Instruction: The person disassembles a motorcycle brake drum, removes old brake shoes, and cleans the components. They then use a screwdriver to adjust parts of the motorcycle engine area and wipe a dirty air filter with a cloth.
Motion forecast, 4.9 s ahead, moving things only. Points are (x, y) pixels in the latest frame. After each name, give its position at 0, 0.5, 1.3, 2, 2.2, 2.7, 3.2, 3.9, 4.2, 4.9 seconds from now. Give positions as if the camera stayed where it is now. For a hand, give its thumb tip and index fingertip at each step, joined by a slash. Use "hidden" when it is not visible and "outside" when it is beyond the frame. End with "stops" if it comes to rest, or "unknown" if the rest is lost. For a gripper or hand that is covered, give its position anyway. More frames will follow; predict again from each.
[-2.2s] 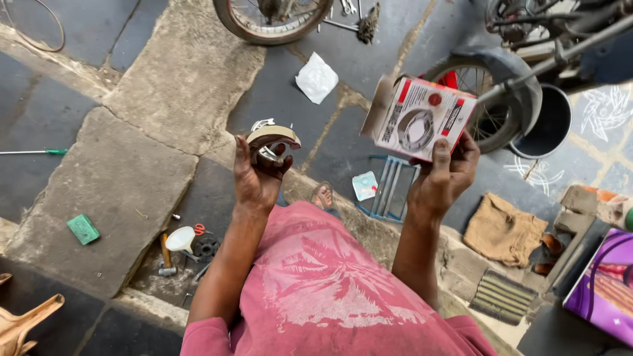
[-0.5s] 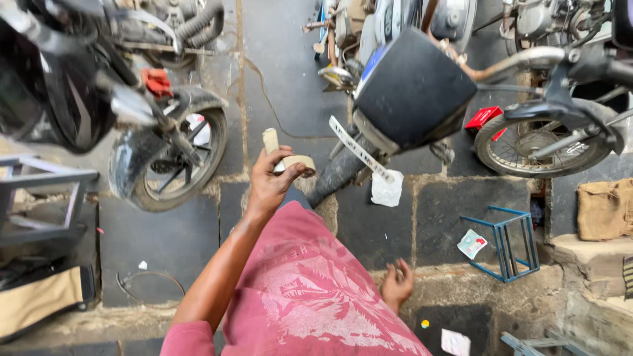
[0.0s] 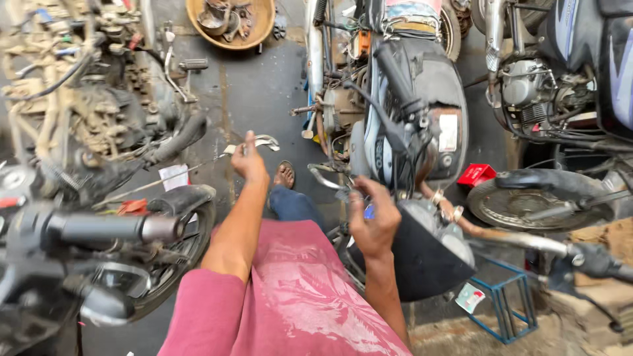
new silver brake shoe: (231, 149) (207, 40) outside outside outside outside outside outside outside outside
new silver brake shoe: (265, 141) (240, 50) outside outside outside outside outside outside outside outside
round brake plate with old shoes: hidden hidden (230, 10) (249, 12) outside outside outside outside outside outside
left hand: (245, 116)/(253, 132) (219, 42)/(231, 58) outside outside/(193, 0) outside outside outside outside outside outside
right hand: (357, 195)/(362, 182) (315, 161)/(323, 149) (239, 16)/(243, 20) (247, 17)/(264, 11) (260, 2)/(273, 2) outside outside outside outside outside

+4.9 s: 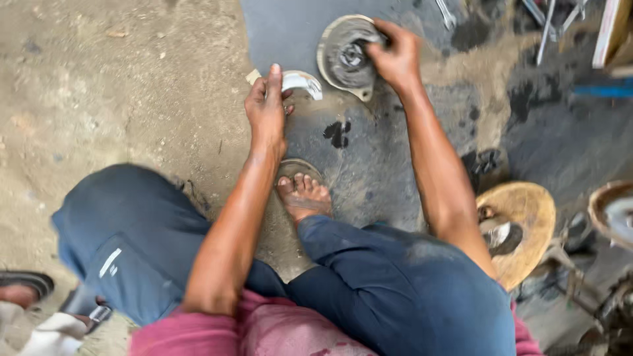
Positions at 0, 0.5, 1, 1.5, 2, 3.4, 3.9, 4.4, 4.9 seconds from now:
new silver brake shoe: (255, 79) (306, 104) (325, 105) (326, 112) (327, 120) (327, 120) (327, 120) hidden hidden
new silver brake shoe: (302, 81) (325, 131) (399, 115) (403, 117) stops
round brake plate with old shoes: (352, 55) (344, 59) (344, 59) (351, 55) (346, 74) (333, 75) (332, 75) (330, 101) (323, 122)
left hand: (276, 73)/(285, 92) (317, 121)/(318, 125) (316, 119)/(309, 96) (364, 89)/(333, 25) (349, 92)/(319, 51) (318, 83)/(306, 72) (322, 58)/(313, 45) (323, 106)/(327, 53) (291, 89)/(326, 53)
right hand: (369, 40)/(370, 15) (329, 142)/(324, 114) (405, 124)/(411, 102) (371, 83)/(372, 68) (359, 104)/(354, 73) (337, 90)/(365, 60) (318, 96)/(354, 39) (317, 131)/(343, 64) (344, 111)/(348, 86)

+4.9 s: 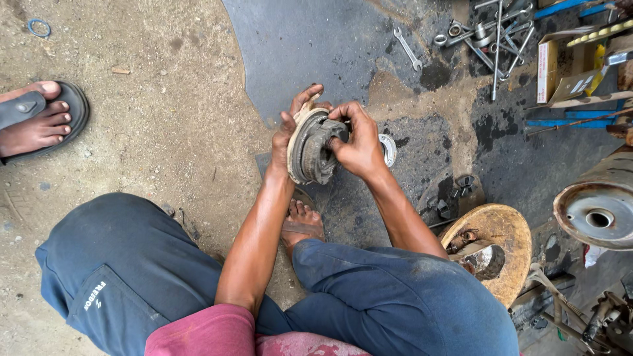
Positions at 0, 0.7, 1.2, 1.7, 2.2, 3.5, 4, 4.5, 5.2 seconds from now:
round brake plate with old shoes: (315, 146) (310, 154) (309, 163) (309, 146) (313, 145) (314, 141) (318, 140) (316, 149) (294, 181)
left hand: (286, 115)/(316, 88) (309, 121)/(313, 109) (312, 123)/(311, 116) (294, 114)/(289, 105) (325, 140)/(284, 93) (328, 145)/(292, 106) (347, 177)/(298, 105) (314, 147)/(297, 112) (273, 156)/(273, 157)
right hand: (333, 139)/(336, 117) (329, 141)/(334, 127) (329, 145)/(332, 133) (318, 156)/(332, 112) (319, 129)/(332, 106) (330, 109)/(325, 132) (334, 119)/(319, 127) (323, 133)/(322, 148) (311, 167)/(319, 186)

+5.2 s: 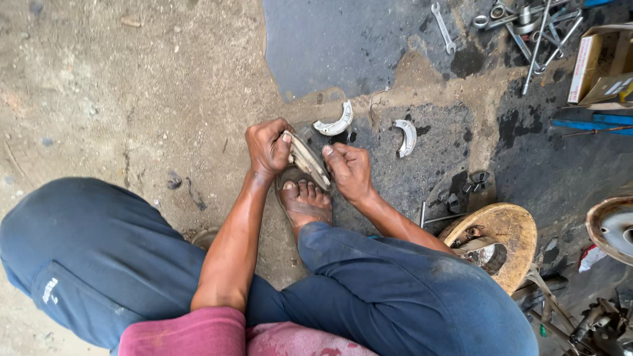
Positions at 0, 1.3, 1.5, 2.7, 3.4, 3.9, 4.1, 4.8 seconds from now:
round brake plate with old shoes: (308, 161) (320, 160) (319, 161) (319, 162) (289, 146) (315, 127) (313, 129) (296, 128)
left hand: (290, 133)/(288, 133) (314, 141)/(296, 138) (309, 142)/(293, 139) (301, 135)/(290, 140) (278, 116)/(305, 118) (270, 104)/(293, 105) (286, 106)/(282, 121) (272, 160)/(293, 134)
right hand: (327, 149)/(333, 168) (329, 127)/(322, 140) (330, 133)/(323, 147) (323, 124)/(319, 145) (308, 151)/(293, 125) (337, 123)/(345, 103) (330, 128)/(336, 108) (336, 153)/(313, 131)

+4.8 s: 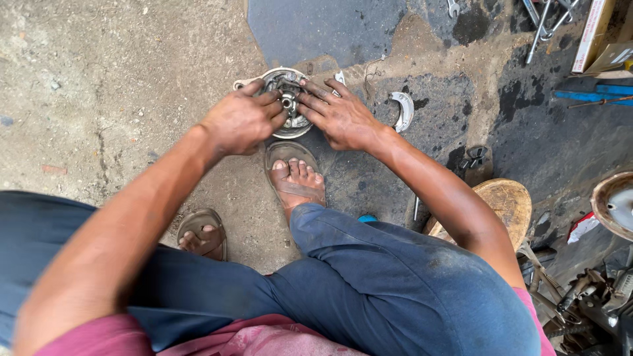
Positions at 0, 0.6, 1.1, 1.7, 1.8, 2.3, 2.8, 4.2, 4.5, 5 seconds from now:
round brake plate with old shoes: (286, 102) (277, 113) (313, 209) (318, 236) (315, 236) (323, 275) (332, 295) (278, 146) (273, 119) (308, 174)
left hand: (260, 137)/(282, 109) (252, 136)/(262, 124) (283, 281)/(289, 252) (317, 324)/(285, 280) (322, 329)/(289, 281) (299, 341)/(280, 321) (302, 348)/(257, 323) (260, 172)/(244, 138) (254, 145)/(239, 116) (302, 212)/(299, 96)
right hand: (329, 130)/(303, 106) (306, 132)/(298, 127) (364, 250)/(381, 247) (345, 289)/(385, 273) (344, 289)/(391, 275) (368, 341)/(404, 286) (408, 344)/(398, 283) (292, 202)/(288, 191) (278, 140)/(305, 106) (315, 151)/(324, 133)

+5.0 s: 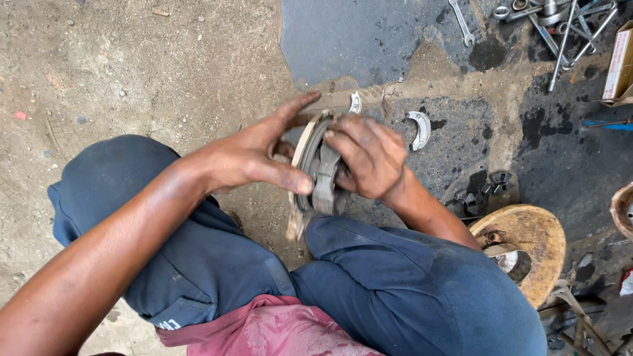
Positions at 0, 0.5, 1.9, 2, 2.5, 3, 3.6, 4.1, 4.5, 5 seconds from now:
round brake plate with old shoes: (319, 166) (319, 184) (352, 271) (351, 275) (351, 266) (338, 283) (329, 229) (331, 222) (337, 256) (325, 253)
left hand: (310, 192)/(318, 101) (315, 228)/(338, 118) (355, 298)/(322, 280) (353, 311)/(319, 290) (348, 354)/(320, 307) outside/(310, 340) (360, 302)/(317, 278) (344, 302)/(315, 273) (340, 354)/(313, 307) (337, 354)/(307, 310)
right hand: (329, 148)/(336, 129) (337, 172)/(337, 144) (374, 280)/(366, 261) (377, 293)/(364, 270) (373, 352)/(390, 294) outside/(382, 317) (367, 287)/(391, 260) (356, 289)/(380, 258) (364, 320)/(378, 283) (377, 328)/(388, 286)

